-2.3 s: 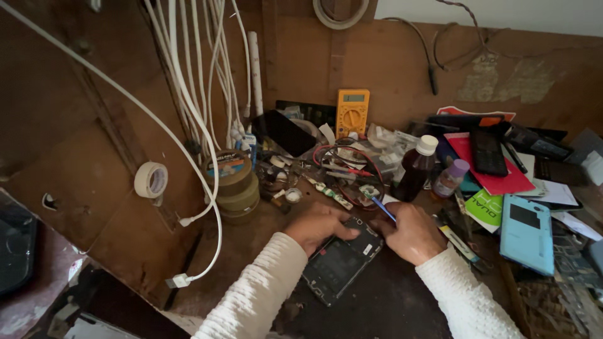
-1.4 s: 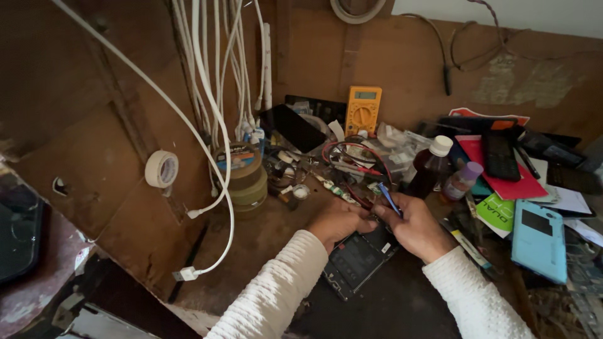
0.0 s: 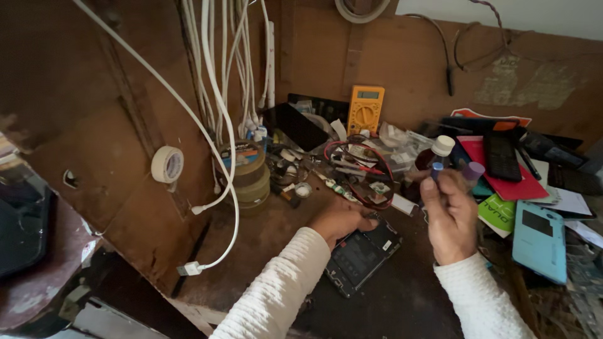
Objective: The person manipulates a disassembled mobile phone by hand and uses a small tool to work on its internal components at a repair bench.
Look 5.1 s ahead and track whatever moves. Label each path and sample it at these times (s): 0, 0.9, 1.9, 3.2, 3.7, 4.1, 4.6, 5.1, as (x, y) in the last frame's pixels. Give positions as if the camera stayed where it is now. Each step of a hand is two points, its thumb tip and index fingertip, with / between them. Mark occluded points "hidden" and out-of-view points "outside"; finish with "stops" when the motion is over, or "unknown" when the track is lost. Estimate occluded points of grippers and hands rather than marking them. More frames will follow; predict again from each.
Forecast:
small blue screwdriver: (435, 177) (407, 195) (406, 197) (402, 198) (400, 196) (393, 188) stops
left hand: (374, 226)/(374, 215) (376, 221)/(378, 198) (376, 222)/(377, 202) (376, 224)/(379, 204) (374, 223)/(377, 209) (375, 222)/(376, 215) (376, 221)/(377, 211) (373, 223)/(373, 209)
right hand: (426, 181)/(419, 181) (408, 195)/(426, 171) (405, 196)/(424, 172) (401, 197)/(420, 174) (389, 191)/(406, 182) (383, 188)/(397, 176) (382, 190)/(392, 174) (378, 186)/(396, 170)

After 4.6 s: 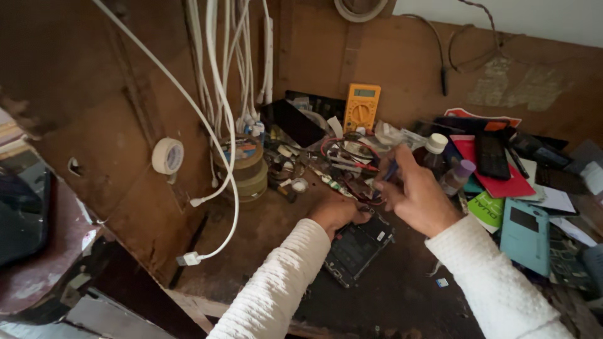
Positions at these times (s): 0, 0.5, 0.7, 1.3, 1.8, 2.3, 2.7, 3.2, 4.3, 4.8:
small blue screwdriver: (384, 179) (385, 180) (386, 178) (389, 180) (389, 181) (388, 180) (391, 179) (391, 182) (391, 194) (426, 181)
right hand: (377, 185)/(387, 169) (373, 181)/(391, 166) (376, 186)/(388, 170) (378, 186)/(386, 166) (376, 179)/(396, 165) (380, 185)/(394, 169) (382, 187)/(394, 171) (376, 181)/(398, 166) (377, 189)/(399, 172) (421, 174)/(439, 161)

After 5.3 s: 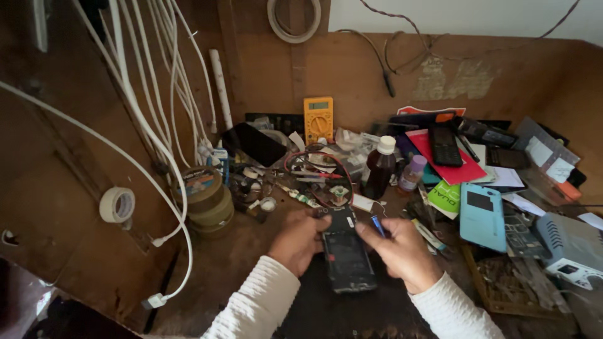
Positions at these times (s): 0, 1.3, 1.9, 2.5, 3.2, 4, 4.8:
disassembled black smartphone: (346, 250) (349, 263) (349, 263) (347, 263) (345, 258) stops
small blue screwdriver: (380, 229) (391, 207) (374, 206) (375, 205) (366, 212) (355, 229) (355, 230)
left hand: (330, 216)/(335, 211) (345, 233)/(348, 223) (345, 232)/(349, 223) (340, 233)/(341, 221) (332, 228)/(340, 213) (328, 220)/(340, 212) (328, 220)/(339, 213)
right hand: (360, 227)/(363, 241) (378, 213)/(384, 206) (362, 214)/(372, 208) (363, 211)/(363, 218) (354, 217)/(350, 223) (342, 234)/(343, 230) (340, 236)/(345, 231)

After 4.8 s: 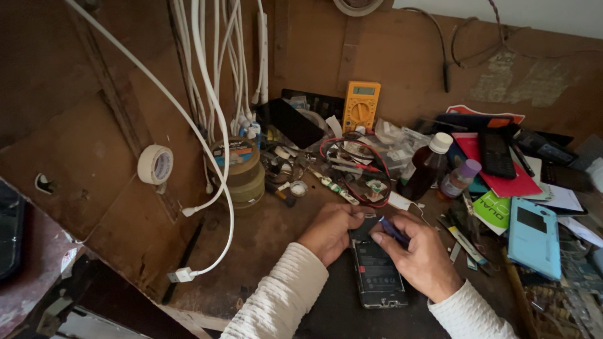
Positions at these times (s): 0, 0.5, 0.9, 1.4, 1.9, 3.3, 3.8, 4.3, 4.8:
small blue screwdriver: (394, 233) (397, 227) (394, 229) (414, 220) (415, 230) (418, 220) (418, 222) (414, 224) (406, 212)
right hand: (376, 236)/(382, 232) (381, 231)/(380, 226) (375, 234)/(380, 230) (400, 221)/(398, 220) (391, 235)/(395, 232) (410, 222)/(434, 197) (409, 223)/(433, 201) (408, 222)/(428, 204) (390, 213)/(407, 204)

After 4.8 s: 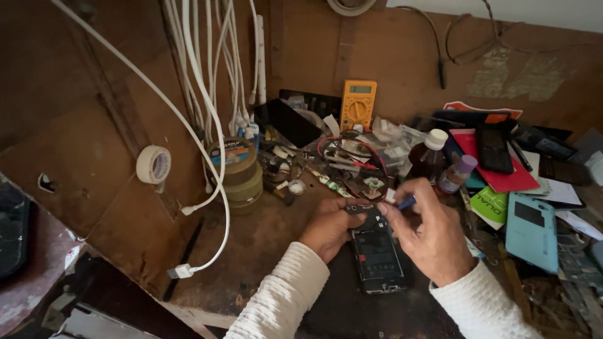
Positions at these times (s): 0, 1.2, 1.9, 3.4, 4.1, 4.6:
small blue screwdriver: (400, 206) (412, 210) (419, 218) (417, 221) (396, 207) (398, 201)
right hand: (385, 208)/(402, 199) (402, 204)/(417, 193) (412, 208)/(429, 200) (409, 212)/(424, 205) (378, 210)/(398, 196) (385, 207)/(396, 193)

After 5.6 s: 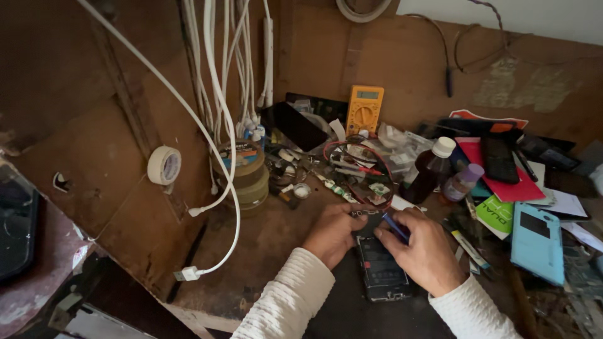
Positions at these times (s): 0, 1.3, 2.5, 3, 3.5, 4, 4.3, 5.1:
disassembled black smartphone: (380, 256) (383, 248) stops
small blue screwdriver: (396, 229) (415, 226) (428, 212) (426, 214) (431, 215) (424, 216) stops
left hand: (365, 217)/(374, 208) (369, 220)/(375, 209) (375, 229)/(375, 199) stops
right hand: (380, 233)/(392, 223) (397, 228)/(390, 235) (427, 209)/(453, 190) (424, 212)/(447, 196) (429, 214)/(452, 197) (420, 215)/(444, 198) (419, 215)/(442, 199) (412, 214)/(436, 198)

